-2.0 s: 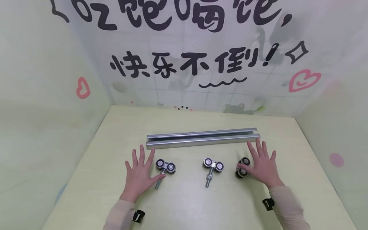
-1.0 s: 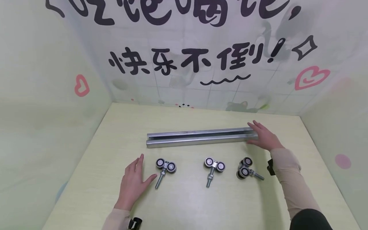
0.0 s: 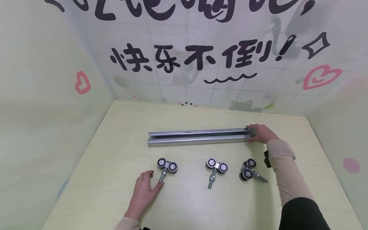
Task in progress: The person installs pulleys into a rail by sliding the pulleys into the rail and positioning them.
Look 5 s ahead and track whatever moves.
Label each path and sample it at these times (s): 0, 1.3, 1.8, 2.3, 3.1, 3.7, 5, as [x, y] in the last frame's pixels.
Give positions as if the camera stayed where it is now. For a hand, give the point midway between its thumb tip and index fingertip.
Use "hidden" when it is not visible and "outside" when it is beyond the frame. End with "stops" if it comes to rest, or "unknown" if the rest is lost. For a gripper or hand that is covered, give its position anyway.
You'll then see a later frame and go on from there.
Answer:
metal four-wheel pulley with threaded bolt: [166, 169] [166, 169] [166, 169] [165, 169] [170, 163] [173, 161] [164, 162]
left hand: [153, 177] [156, 182] [155, 181] [152, 179] [160, 161] [165, 154] [158, 154]

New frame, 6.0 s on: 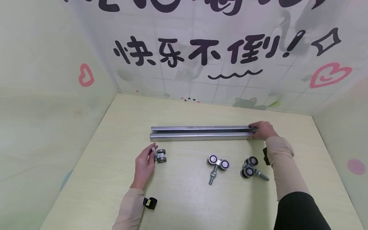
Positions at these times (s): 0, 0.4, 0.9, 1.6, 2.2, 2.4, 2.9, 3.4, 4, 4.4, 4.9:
metal four-wheel pulley with threaded bolt: [159, 155] [158, 155] [159, 155] [154, 153] [144, 150] [143, 148] [139, 144] [139, 139] [139, 135] [141, 133] [144, 132]
left hand: [150, 147] [151, 151] [151, 150] [146, 148] [135, 144] [134, 142] [130, 138] [129, 133] [129, 128] [132, 126] [136, 125]

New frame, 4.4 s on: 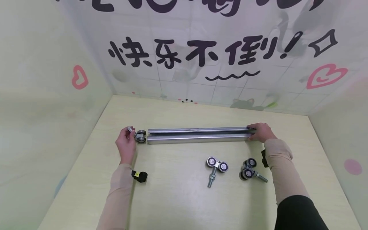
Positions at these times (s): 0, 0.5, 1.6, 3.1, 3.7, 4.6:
metal four-wheel pulley with threaded bolt: [138, 136] [141, 135] [145, 134] [153, 132] [157, 131] [160, 131]
left hand: [129, 129] [132, 128] [139, 128] [149, 128] [154, 128] [157, 128]

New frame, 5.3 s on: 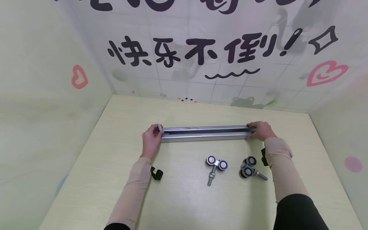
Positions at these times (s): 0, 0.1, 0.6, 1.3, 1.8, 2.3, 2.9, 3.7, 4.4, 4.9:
left hand: [158, 128] [158, 129] [151, 130] [153, 134] stops
right hand: [243, 131] [242, 130] [242, 131] [242, 131] [242, 131] [226, 124] [191, 119] [158, 124] [153, 129] [153, 128]

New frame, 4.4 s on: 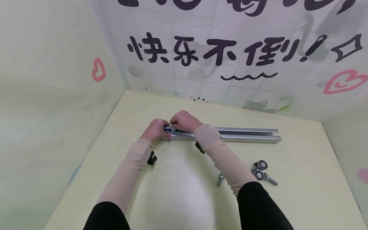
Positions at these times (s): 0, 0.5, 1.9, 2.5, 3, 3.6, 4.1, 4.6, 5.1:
metal four-wheel pulley with threaded bolt: [173, 130] [173, 130] [190, 130] [198, 131] [200, 131] [202, 130] [209, 131] [215, 131] [226, 131]
right hand: [166, 126] [167, 125] [186, 127] [195, 127] [197, 126] [199, 126] [206, 126] [212, 127] [223, 127]

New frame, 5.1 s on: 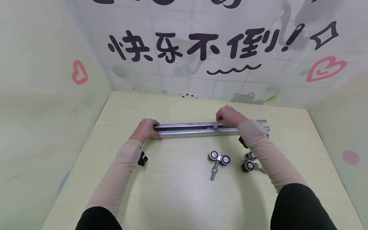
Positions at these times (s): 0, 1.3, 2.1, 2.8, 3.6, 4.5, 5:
metal four-wheel pulley with threaded bolt: [216, 126] [236, 125] [250, 125] [258, 124] [261, 124] [263, 123] [264, 122]
right hand: [213, 122] [235, 121] [249, 120] [258, 120] [260, 120] [240, 120] [231, 127]

